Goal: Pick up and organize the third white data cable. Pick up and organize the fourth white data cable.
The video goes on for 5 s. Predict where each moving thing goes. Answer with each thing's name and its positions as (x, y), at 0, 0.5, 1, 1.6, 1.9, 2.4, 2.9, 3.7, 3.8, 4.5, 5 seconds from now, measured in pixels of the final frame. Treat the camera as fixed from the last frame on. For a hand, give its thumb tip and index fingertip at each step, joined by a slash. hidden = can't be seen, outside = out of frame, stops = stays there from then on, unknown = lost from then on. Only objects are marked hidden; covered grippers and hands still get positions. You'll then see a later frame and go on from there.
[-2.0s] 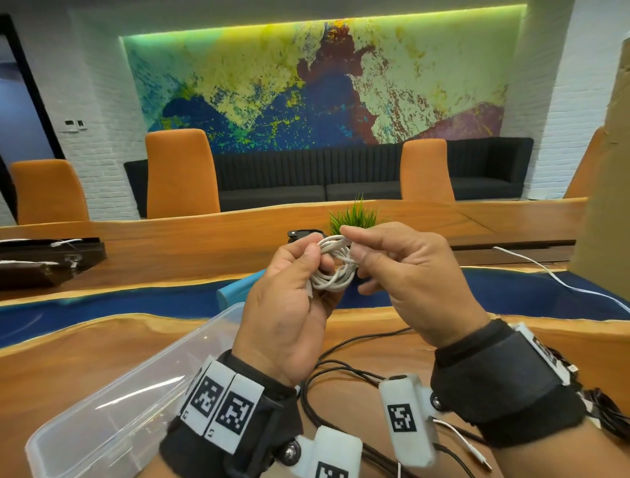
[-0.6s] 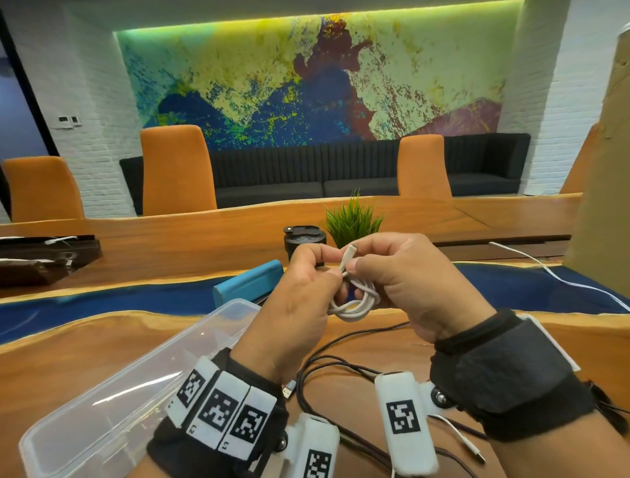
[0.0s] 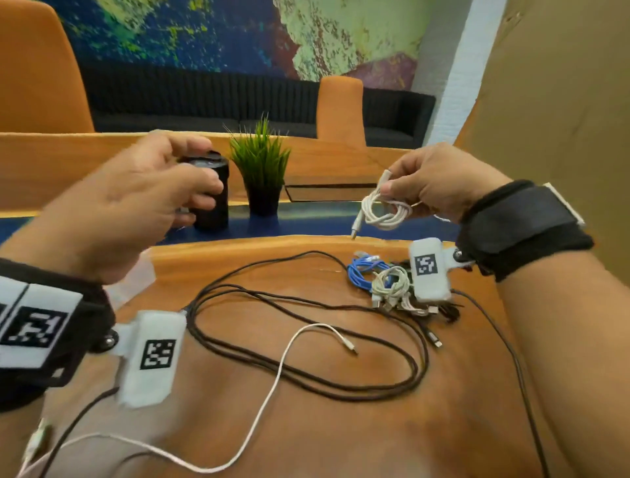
thicker white data cable: (384, 210) (410, 270) stops
thin white data cable: (275, 386) (275, 386) (275, 386) (19, 475) (207, 245) (253, 156) (185, 176) (197, 152) (208, 154) (188, 127) (200, 128)
left hand: (218, 175)/(218, 144) (217, 189)/(228, 182) (171, 157)/(187, 153) (163, 146)/(179, 144) (201, 203)/(214, 211) (194, 157)/(218, 167) (187, 148)/(213, 153) (199, 163)/(222, 175) (203, 167)/(230, 180) (161, 129)/(185, 132) (178, 130)/(204, 136)
right hand: (379, 190)/(379, 191) (403, 223)/(405, 223) outside/(182, 408) (115, 428)/(109, 421) (210, 239)/(215, 248) (252, 133)/(236, 150) (205, 204)/(205, 221) (204, 185)/(200, 200) (225, 147)/(215, 159) (267, 139)/(250, 136) (236, 132)/(213, 134)

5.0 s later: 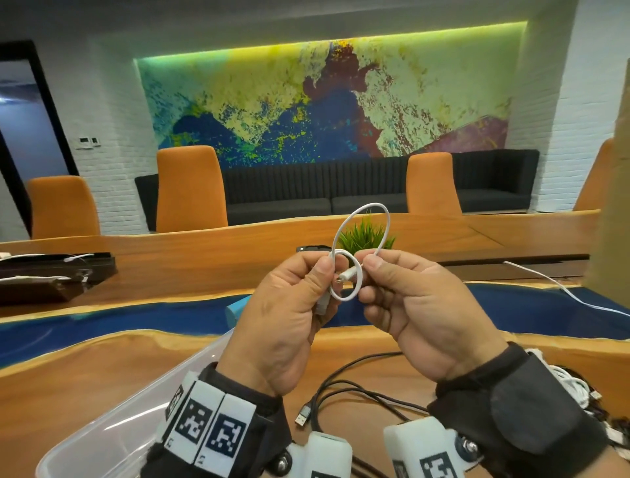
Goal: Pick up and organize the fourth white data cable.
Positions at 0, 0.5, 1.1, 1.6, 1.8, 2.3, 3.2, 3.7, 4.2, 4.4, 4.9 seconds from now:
thin white data cable: (348, 264) (358, 272) (323, 257) (340, 276) (341, 268) (312, 259) (333, 283) (350, 299) (330, 323) (335, 317) (353, 306)
left hand: (329, 263)/(347, 266) (334, 272)/(347, 287) (301, 264)/(314, 267) (326, 266)/(336, 276) (318, 266)/(327, 270) (295, 259)/(305, 258) (322, 271)/(331, 273) (341, 283)/(351, 277) (342, 303)/(347, 307) (337, 294)/(345, 295) (343, 291)/(350, 285)
right hand: (374, 261)/(350, 258) (362, 293)/(356, 293) (387, 271)/(379, 270) (355, 276)/(339, 282) (352, 292)/(342, 275) (339, 302)/(332, 305) (361, 278)/(349, 279) (351, 287)/(345, 295) (348, 294)/(340, 305) (350, 294)/(342, 294) (362, 268)/(347, 285)

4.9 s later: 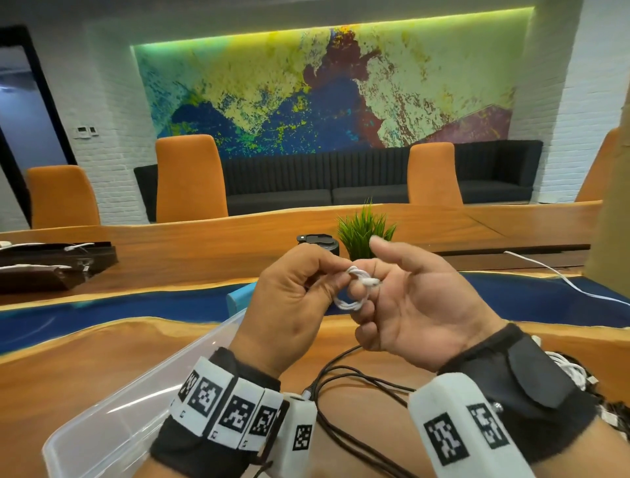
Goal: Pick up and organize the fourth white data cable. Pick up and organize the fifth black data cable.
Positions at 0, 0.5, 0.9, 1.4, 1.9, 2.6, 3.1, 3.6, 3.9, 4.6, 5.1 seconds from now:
thin white data cable: (354, 288) (372, 311) (532, 386) (591, 428) (607, 450) outside hidden hidden hidden hidden hidden
long black data cable: (350, 396) (350, 396) (350, 396) (466, 461) (403, 463) (279, 400) (318, 360) (349, 396) hidden hidden hidden
left hand: (343, 276)/(351, 270) (349, 285)/(353, 282) (348, 297)/(350, 303) (333, 395)/(325, 382) (261, 325)/(266, 323) (251, 212)/(256, 202) (242, 211)/(255, 184) (293, 236)/(311, 208) (313, 268)/(330, 234) (311, 219)/(345, 210) (312, 178)/(356, 189)
right hand: (363, 252)/(348, 270) (365, 279)/(347, 277) (491, 297)/(491, 299) (554, 360)/(541, 359) (519, 359)/(517, 355) (410, 351)/(415, 364) (437, 266)/(432, 278) (410, 267)/(408, 241) (337, 217)/(313, 222) (384, 219)/(373, 217) (363, 208)/(356, 223)

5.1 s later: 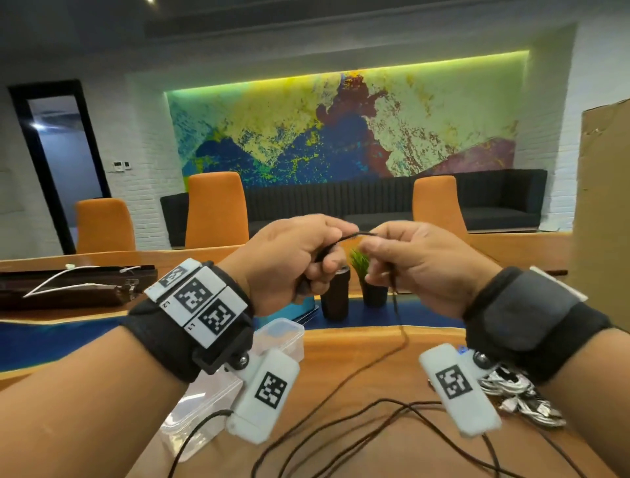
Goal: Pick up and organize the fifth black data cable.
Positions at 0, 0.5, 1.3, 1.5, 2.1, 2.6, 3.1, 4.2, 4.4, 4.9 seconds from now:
long black data cable: (374, 365) (353, 419) (351, 313) (343, 316) (348, 316) (329, 305) (340, 286) (342, 288) (330, 275) (338, 283)
left hand: (334, 230)/(359, 235) (315, 221)/(334, 231) (351, 284)/(362, 302) (344, 298)/(361, 324) (344, 303)/(361, 338) (333, 283)/(341, 313) (352, 281)/(366, 280) (333, 258)/(350, 293) (339, 243)/(366, 280) (329, 246)/(344, 280)
right hand: (363, 247)/(359, 255) (341, 319)/(332, 328) (346, 374)/(339, 372) (366, 282)/(370, 283) (363, 286)/(368, 285) (348, 311)/(357, 317) (335, 389)/(319, 365) (375, 269)/(370, 288) (323, 399)/(306, 381) (352, 319)/(344, 335)

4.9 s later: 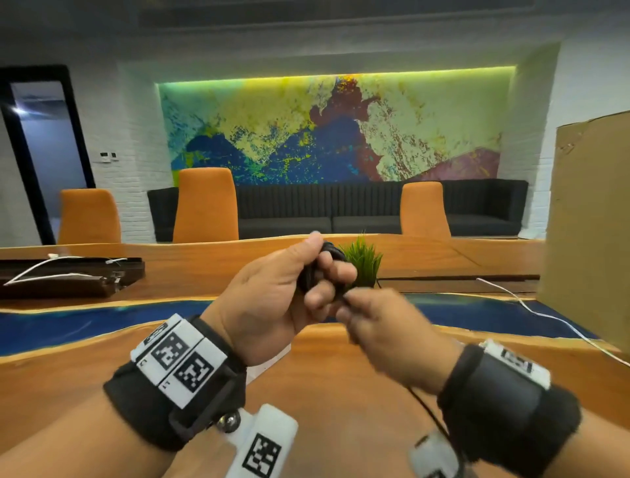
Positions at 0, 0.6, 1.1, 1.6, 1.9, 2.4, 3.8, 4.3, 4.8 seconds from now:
long black data cable: (327, 271) (325, 270) (329, 304) (289, 250) (315, 314) (342, 291) (361, 285) (353, 268) (304, 256)
left hand: (320, 236)/(333, 267) (320, 242)/(327, 264) (332, 280)/(339, 302) (289, 223)/(301, 238) (327, 292)/(333, 321) (336, 262)/(341, 281) (352, 279)/(359, 286) (344, 267)/(347, 256) (295, 252)/(305, 245)
right hand: (339, 306)/(331, 321) (352, 288)/(350, 307) (371, 256)/(360, 268) (332, 375)/(320, 386) (357, 262)/(352, 283) (354, 272)/(333, 257) (367, 278)/(357, 277) (358, 264)/(351, 260) (351, 282)/(341, 273)

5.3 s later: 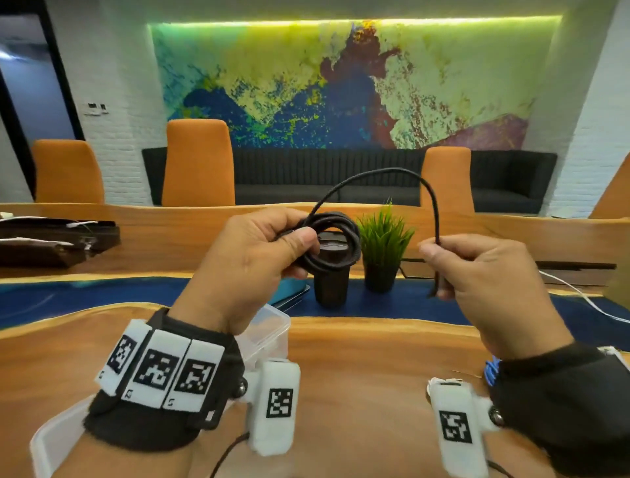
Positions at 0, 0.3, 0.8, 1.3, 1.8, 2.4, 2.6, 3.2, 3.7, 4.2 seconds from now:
long black data cable: (328, 241) (370, 263) (373, 261) (325, 236) (332, 249) (359, 232) (372, 242) (377, 242) (340, 240) (378, 261)
left hand: (306, 234)/(326, 226) (345, 251)/(366, 247) (349, 250)/(369, 238) (309, 232)/(328, 216) (313, 247)/(326, 238) (334, 233)/(349, 218) (347, 240)/(363, 223) (352, 235)/(367, 220) (323, 222)/(343, 223) (363, 246)/(384, 247)
right hand: (428, 244)/(420, 254) (457, 227)/(439, 217) (390, 254)/(374, 255) (390, 277)/(375, 257) (510, 207)/(492, 204) (432, 238)/(422, 237) (419, 242)/(410, 231) (377, 271)/(367, 258) (344, 336)/(344, 335) (410, 245)/(399, 255)

